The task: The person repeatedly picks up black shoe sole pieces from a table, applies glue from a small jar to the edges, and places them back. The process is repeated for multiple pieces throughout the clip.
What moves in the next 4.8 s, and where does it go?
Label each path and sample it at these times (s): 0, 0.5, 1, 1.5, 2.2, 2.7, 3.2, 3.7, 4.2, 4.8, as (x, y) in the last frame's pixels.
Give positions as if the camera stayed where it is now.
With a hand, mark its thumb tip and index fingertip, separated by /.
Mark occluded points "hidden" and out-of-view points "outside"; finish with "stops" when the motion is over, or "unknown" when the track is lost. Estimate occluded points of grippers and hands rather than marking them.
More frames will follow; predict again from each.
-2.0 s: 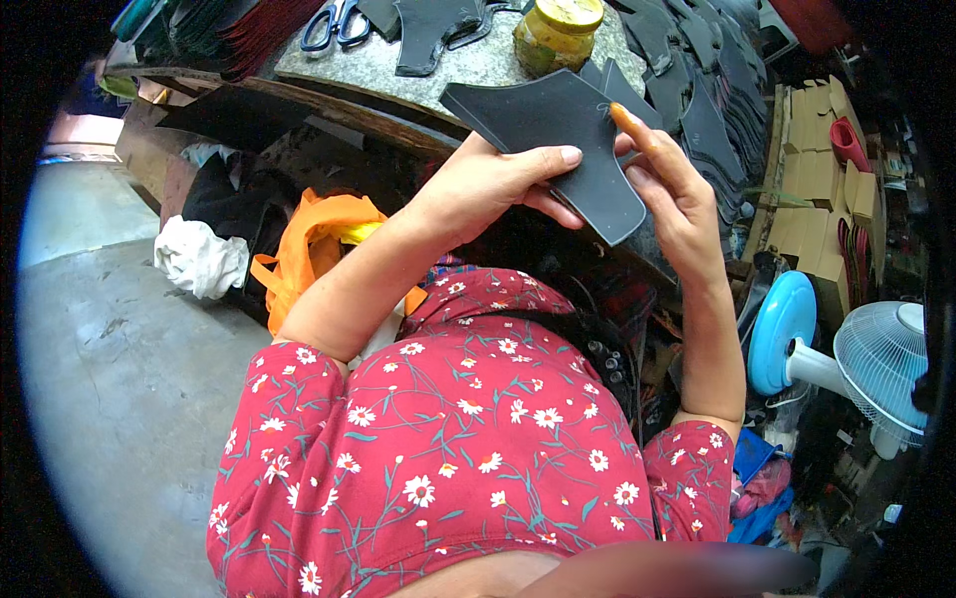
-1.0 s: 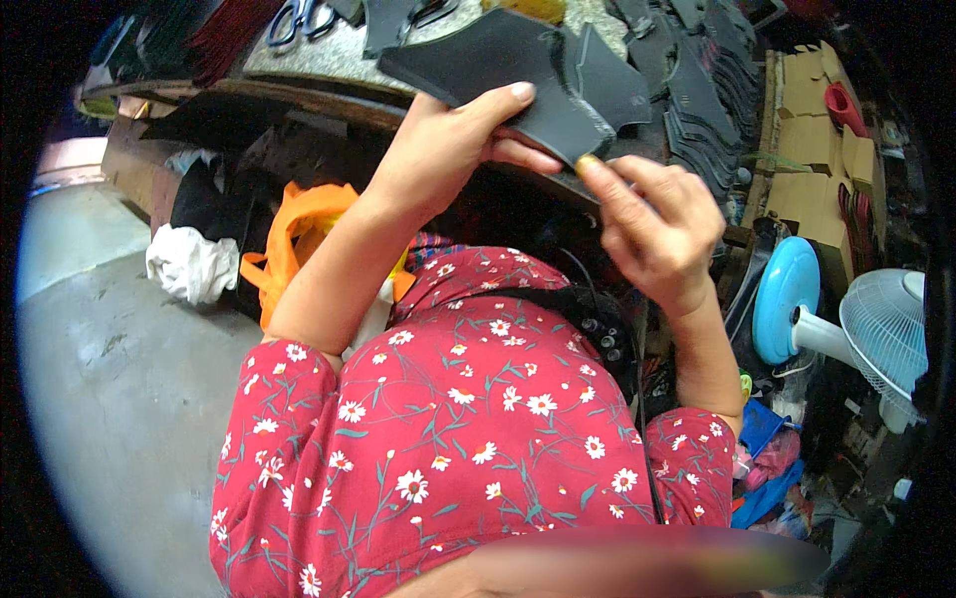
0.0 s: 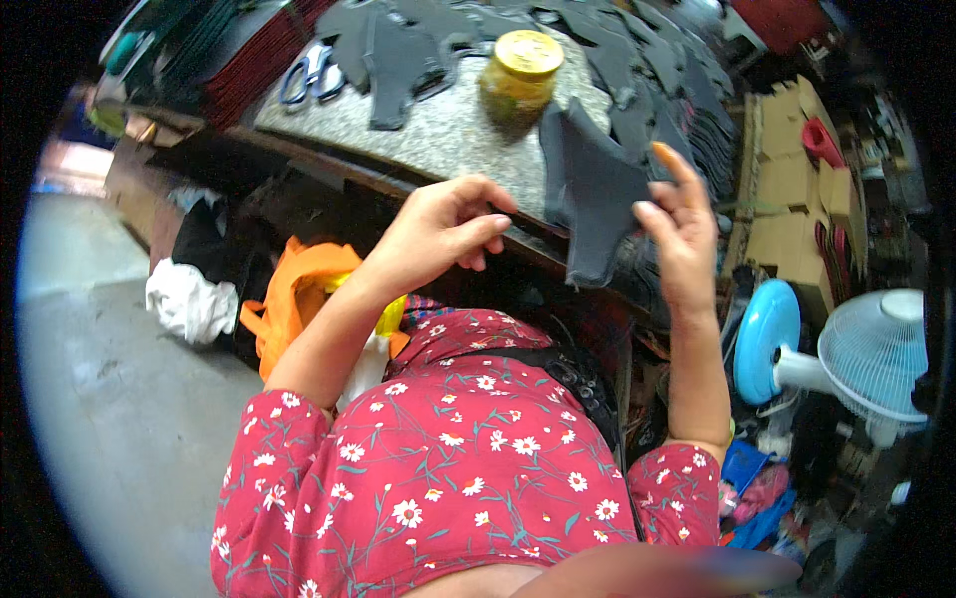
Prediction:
black Y-shaped shoe piece: (600, 187) (513, 199) (419, 146) (422, 27) (405, 31) stops
black Y-shaped shoe piece: (589, 161) (589, 161) (589, 161) (589, 161) (589, 161) (589, 161) (589, 161) (617, 165) (528, 155) (509, 131)
yellow glue jar lid: (529, 54) (529, 54) (529, 54) (529, 54) (540, 53) (523, 32) (526, 55) stops
left hand: (503, 223)/(508, 211) (492, 197)/(495, 160) (389, 137)/(396, 104) outside (551, 78)/(545, 33) (530, 38)/(524, 16) (552, 153)/(541, 127) (576, 241)/(586, 208) (533, 187)/(546, 191) (523, 165)/(543, 168)
right hand: (641, 206)/(665, 146) (558, 208)/(560, 135) (516, 106)/(583, 16) (571, 137)/(637, 53) (591, 116)/(598, 69) (523, 96)/(548, 47) (631, 163)/(650, 130) (673, 187)/(701, 129) (608, 201)/(604, 141) (592, 244)/(569, 209)

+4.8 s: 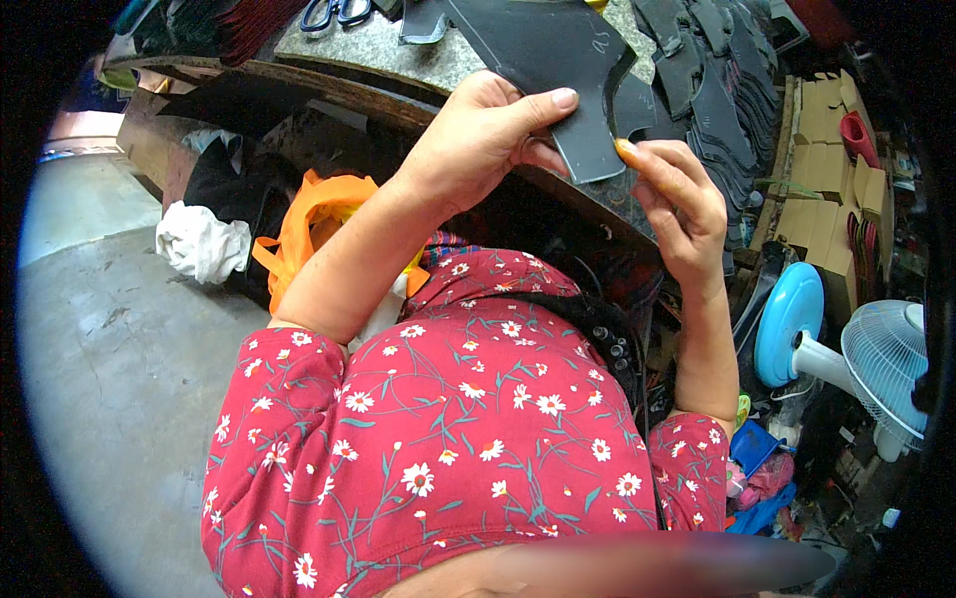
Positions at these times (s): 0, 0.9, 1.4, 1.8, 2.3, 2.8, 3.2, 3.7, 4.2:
black Y-shaped shoe piece: (556, 54) (511, 11) outside outside outside outside outside outside hidden
black Y-shaped shoe piece: (635, 105) (635, 105) (635, 105) (635, 105) (635, 105) (635, 105) (609, 106) (617, 121) (585, 86)
left hand: (569, 90)/(589, 99) (502, 53)/(505, 21) outside outside outside (594, 1)/outside (610, 105)/(616, 75) (623, 163)/(627, 158) (600, 115)/(617, 112)
right hand: (636, 186)/(616, 143) (658, 191)/(632, 153) (642, 163)/(619, 124) (688, 120)/(675, 77) (611, 30)/outside (632, 58)/(646, 18) (627, 109)/(659, 46) (675, 133)/(712, 65) (645, 155)/(641, 85)

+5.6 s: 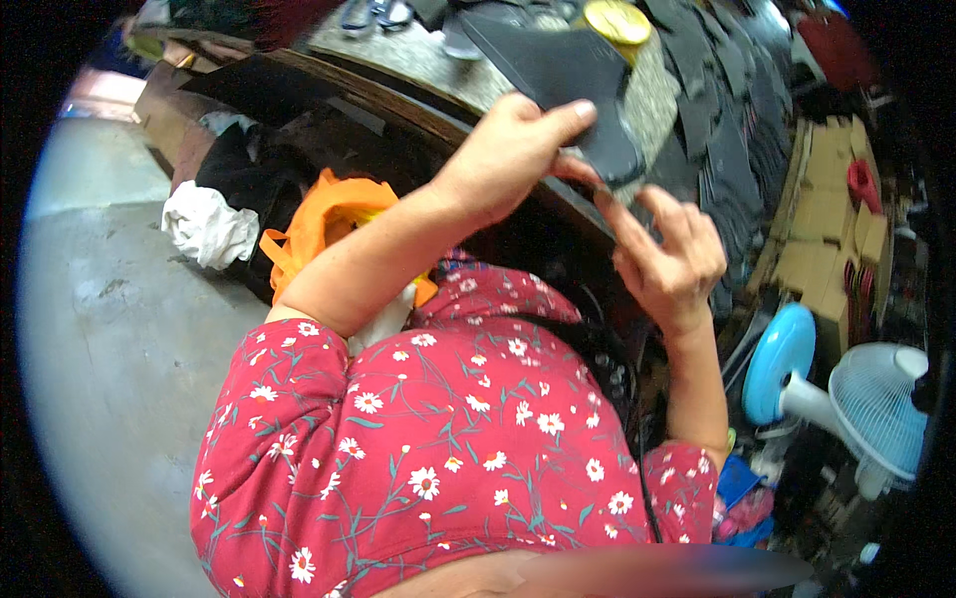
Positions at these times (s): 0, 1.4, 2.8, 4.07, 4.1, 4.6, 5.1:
black Y-shaped shoe piece: (569, 79) outside outside outside outside outside hidden
stack of black shoe pieces: hidden hidden hidden hidden hidden (339, 236) (313, 270)
orange bag with yellow plastic liner: (335, 224) (335, 224) (338, 244) (340, 236) (340, 236) (340, 235) (343, 264)
left hand: (592, 106)/(609, 119) outside (386, 269)/(383, 255) (364, 229)/(369, 209) (363, 228)/(368, 208) (327, 249)/(343, 228) (292, 277)/(313, 242)
right hand: (634, 237)/(610, 195) (637, 194)/(667, 153) (636, 191)/(667, 145) (635, 185)/(662, 142) (635, 185)/(661, 142) (633, 190)/(664, 140) (651, 193)/(681, 140)

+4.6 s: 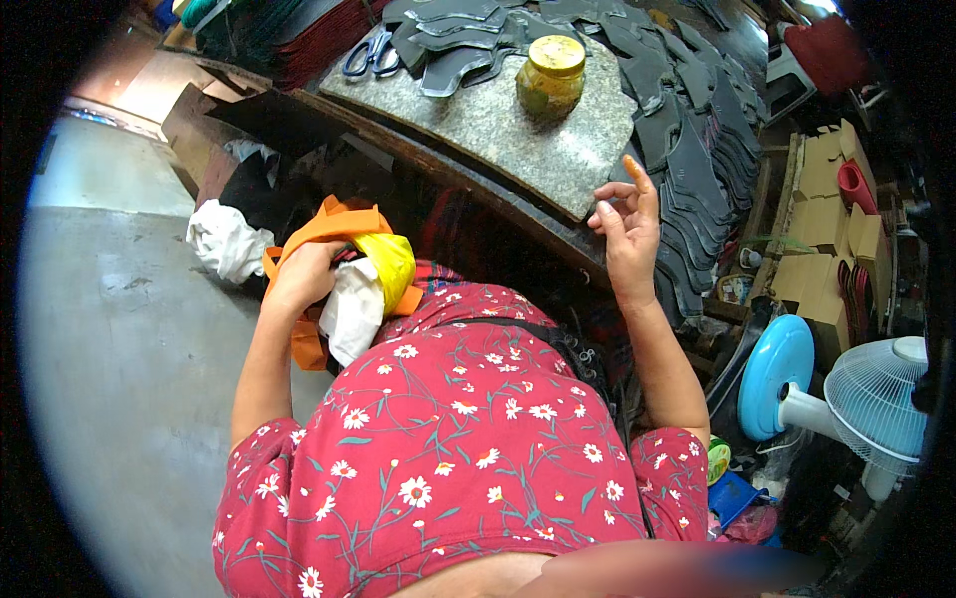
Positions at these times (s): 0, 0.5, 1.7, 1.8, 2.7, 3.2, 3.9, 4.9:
yellow glue jar lid: (556, 54) (556, 54) (556, 54) (556, 54) (556, 54) (562, 35) (565, 52) (565, 52)
stack of black shoe pieces: (344, 257) (318, 281) (552, 171) (601, 166) (581, 169) stops
orange bag with yellow plastic liner: (344, 254) (344, 274) (329, 250) stops
left hand: (333, 267)/(347, 250) (299, 285)/(319, 256) (503, 213)/(540, 186) (577, 205)/(589, 189) (584, 85)/(585, 39) (559, 37)/(557, 25) (594, 106)/(597, 77) (622, 192)/(625, 188)
right hand: (600, 206)/(625, 157) (613, 206)/(636, 153) (684, 200)/(694, 163) (720, 205)/(713, 175) (654, 131)/(687, 78) (570, 88)/(584, 56) (681, 147)/(692, 121) (628, 190)/(705, 116)

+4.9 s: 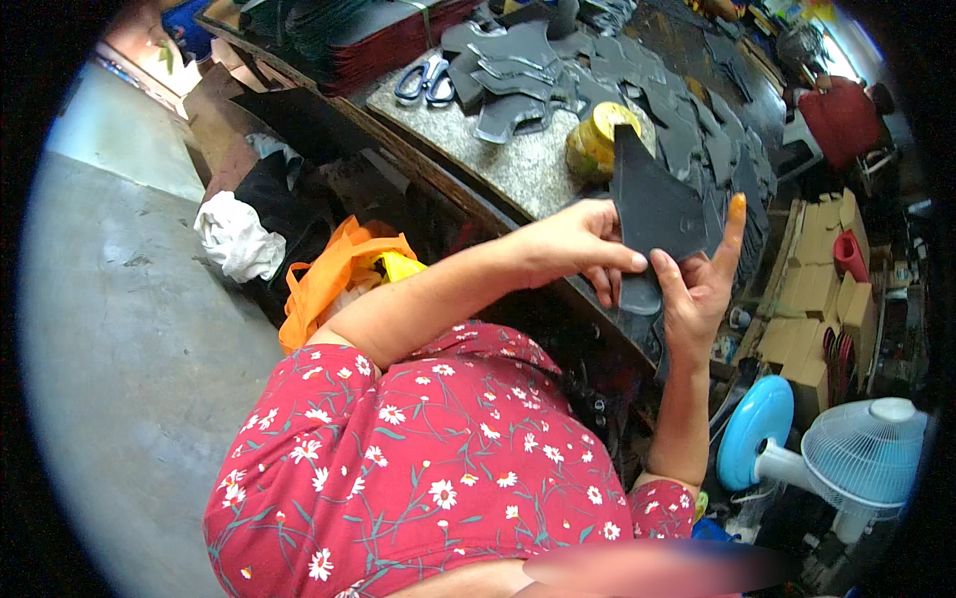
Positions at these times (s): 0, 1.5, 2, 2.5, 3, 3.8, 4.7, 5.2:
yellow glue jar lid: (612, 121) (612, 121) (612, 121) (612, 121) (612, 121) (620, 103) (598, 96) (598, 96)
black Y-shaped shoe piece: (657, 214) (612, 172) (571, 110) (533, 17) hidden hidden hidden hidden
left hand: (649, 261)/(650, 256) (618, 215)/(625, 210) (555, 155)/(560, 134) (502, 18)/(509, 10) (582, 63)/(587, 31) (619, 98)/(625, 91) (605, 144)/(618, 103) (598, 187)/(638, 153)
right hand: (653, 258)/(728, 199) (643, 299)/(638, 261) (650, 290)/(647, 252) (653, 304)/(655, 266) (666, 280)/(670, 242) (604, 158)/(627, 125) (728, 294)/(757, 265) (667, 284)/(696, 243)

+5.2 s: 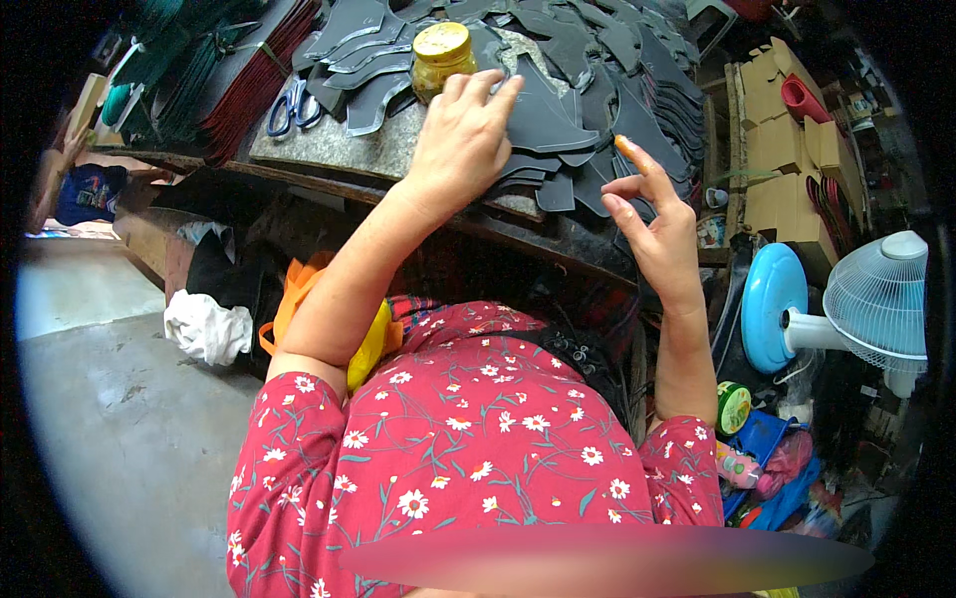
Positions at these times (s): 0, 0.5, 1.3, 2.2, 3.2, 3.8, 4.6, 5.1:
yellow glue jar lid: (442, 42) (442, 42) (442, 42) (442, 42) (442, 42) (442, 42) (434, 24) (436, 44)
black Y-shaped shoe piece: (541, 120) (516, 88) (495, 181) (495, 172) (600, 116) hidden hidden hidden
left hand: (495, 129)/(519, 77) (508, 100)/(521, 86) (484, 157)/(491, 135) (485, 146)/(496, 123) (513, 162)/(512, 127) (415, 40)/(395, 8) (434, 19)/(434, 17) (440, 61)/(421, 38)
right hand: (607, 199)/(621, 143) (610, 205)/(626, 148) (593, 174)/(600, 119) (566, 225)/(558, 166) (653, 134)/(657, 78) (671, 127)/(667, 85) (449, 80)/(459, 44) (562, 104)/(566, 70)

